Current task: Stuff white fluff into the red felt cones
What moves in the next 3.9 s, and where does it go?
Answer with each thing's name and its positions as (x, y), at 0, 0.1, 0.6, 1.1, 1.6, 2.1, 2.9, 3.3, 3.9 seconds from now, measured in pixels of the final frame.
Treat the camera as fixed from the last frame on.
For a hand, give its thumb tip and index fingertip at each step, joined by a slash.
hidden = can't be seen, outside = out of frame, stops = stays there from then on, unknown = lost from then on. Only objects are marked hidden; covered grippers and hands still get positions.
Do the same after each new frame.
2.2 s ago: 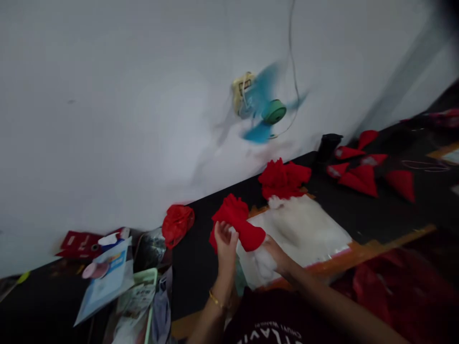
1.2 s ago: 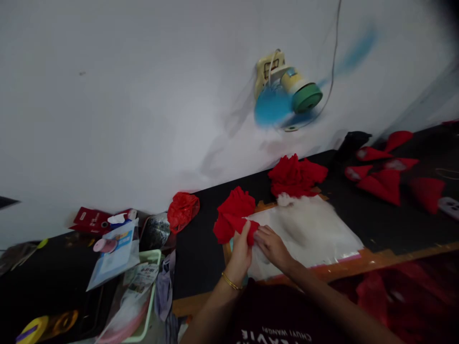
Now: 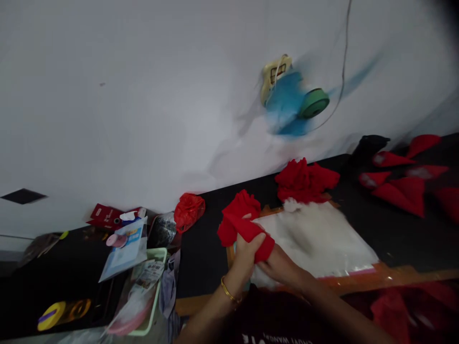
red felt cone: (254, 236) (255, 236) (252, 245) (241, 234) (249, 237) (249, 235) (255, 232) (258, 236) (258, 239)
wad of white fluff: hidden hidden hidden (256, 245) (264, 242) (262, 234) hidden hidden hidden
left hand: (262, 232)/(250, 216) (267, 236)/(253, 220) (255, 228)/(245, 222) (238, 219)/(237, 220) (248, 225)/(248, 226) (242, 221)/(247, 223) (248, 219)/(250, 218) (256, 221)/(260, 224) (263, 235)/(256, 224)
right hand: (257, 259)/(247, 251) (258, 259)/(247, 250) (254, 259)/(244, 254) (255, 251)/(249, 233) (269, 241)/(258, 237) (267, 250)/(252, 246) (265, 244)/(254, 246) (261, 249)/(249, 244) (260, 254)/(248, 244)

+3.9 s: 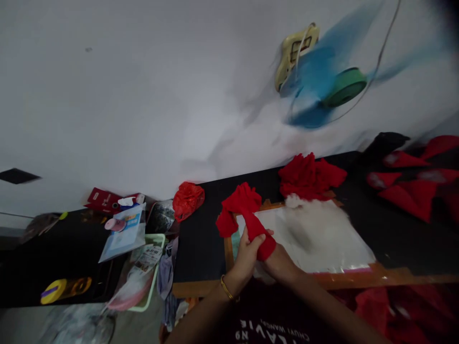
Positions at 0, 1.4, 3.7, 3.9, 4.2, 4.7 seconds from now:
red felt cone: (259, 236) (246, 230) hidden (241, 235) (246, 233) (246, 232)
left hand: (265, 233)/(258, 220) (243, 222)/(251, 219) unknown
right hand: (259, 250)/(247, 239) (269, 247)/(273, 232) (268, 251)/(259, 236) (259, 251)/(262, 228) (263, 240)/(257, 234) (260, 244)/(257, 231)

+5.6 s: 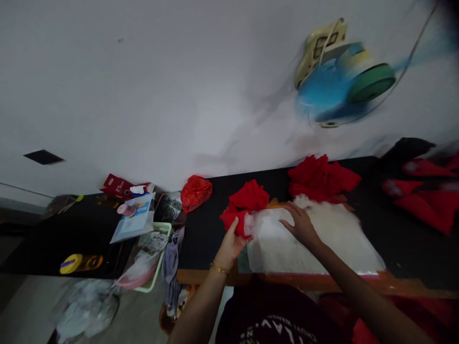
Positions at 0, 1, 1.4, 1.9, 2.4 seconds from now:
red felt cone: (240, 224) (251, 225) (251, 226) (255, 228) (260, 226)
wad of white fluff: (250, 225) hidden hidden hidden (261, 231)
left hand: (238, 216)/(244, 216) (253, 225)/(255, 221) (256, 227)/(259, 223) (268, 236)/(273, 236) (258, 231)/(255, 218)
right hand: (280, 216)/(282, 210) (258, 234)/(253, 224) (264, 231)/(257, 225) (265, 224)/(263, 224) (270, 228)/(264, 220)

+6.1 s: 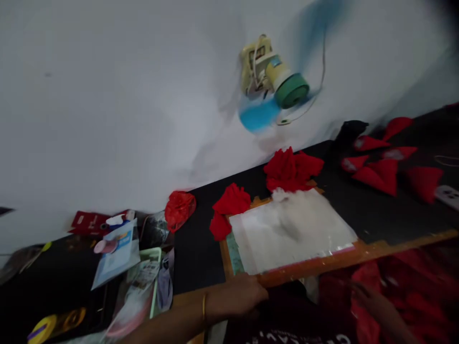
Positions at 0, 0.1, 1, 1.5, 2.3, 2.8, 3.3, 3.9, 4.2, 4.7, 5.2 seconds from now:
red felt cone: hidden hidden (215, 230) (238, 244) (237, 247) (237, 247) (237, 247) (237, 247) (237, 250) (258, 248) (252, 238)
small tuft of white fluff: hidden hidden hidden hidden (240, 226) (248, 235) (250, 239) (262, 256) (262, 257) hidden hidden
left hand: (257, 315)/(261, 310) (256, 326)/(265, 316) (222, 231)/(225, 231) (245, 244)/(245, 237) (239, 227)/(239, 229) (249, 234)/(247, 233) (248, 240)/(244, 237) (242, 267)/(240, 251) (247, 250)/(250, 248) (262, 242)/(265, 242) (246, 237)/(237, 227)
right hand: (345, 281)/(341, 282) (334, 273)/(330, 273) (272, 247)/(267, 245) (276, 223)/(272, 222) (269, 218)/(269, 218) (248, 238)/(247, 238) (254, 244)/(252, 237) (271, 251)/(272, 254) (264, 256)/(268, 262) (261, 250)/(263, 253) (256, 230)/(250, 227)

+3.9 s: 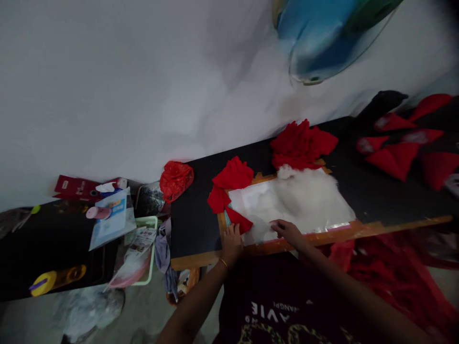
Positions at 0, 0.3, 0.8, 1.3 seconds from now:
red felt cone: (240, 221) (244, 226) (281, 229) (292, 221)
left hand: (239, 238)/(239, 224) (247, 223)/(249, 221) (265, 217)/(269, 218) (252, 213)/(242, 202)
right hand: (272, 226)/(271, 228) (266, 230)/(267, 236) (262, 225)/(264, 227) (262, 206)/(255, 202)

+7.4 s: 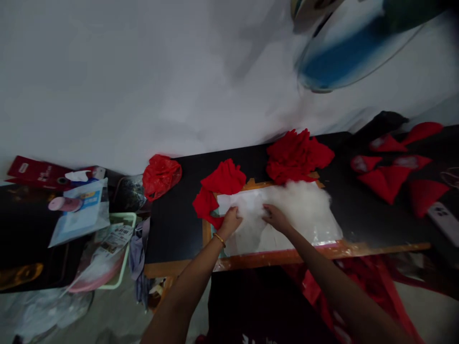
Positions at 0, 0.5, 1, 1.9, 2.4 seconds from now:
wad of white fluff: (252, 211) (248, 213) (248, 210) (243, 210) (243, 210)
left hand: (238, 218)/(239, 214) (242, 219)/(245, 218) (240, 218)/(241, 204) (239, 214)/(238, 204) (238, 217)/(244, 215)
right hand: (266, 218)/(262, 208) (255, 220)/(251, 217) (257, 219)/(255, 204) (249, 214)/(249, 215) (249, 217)/(247, 211)

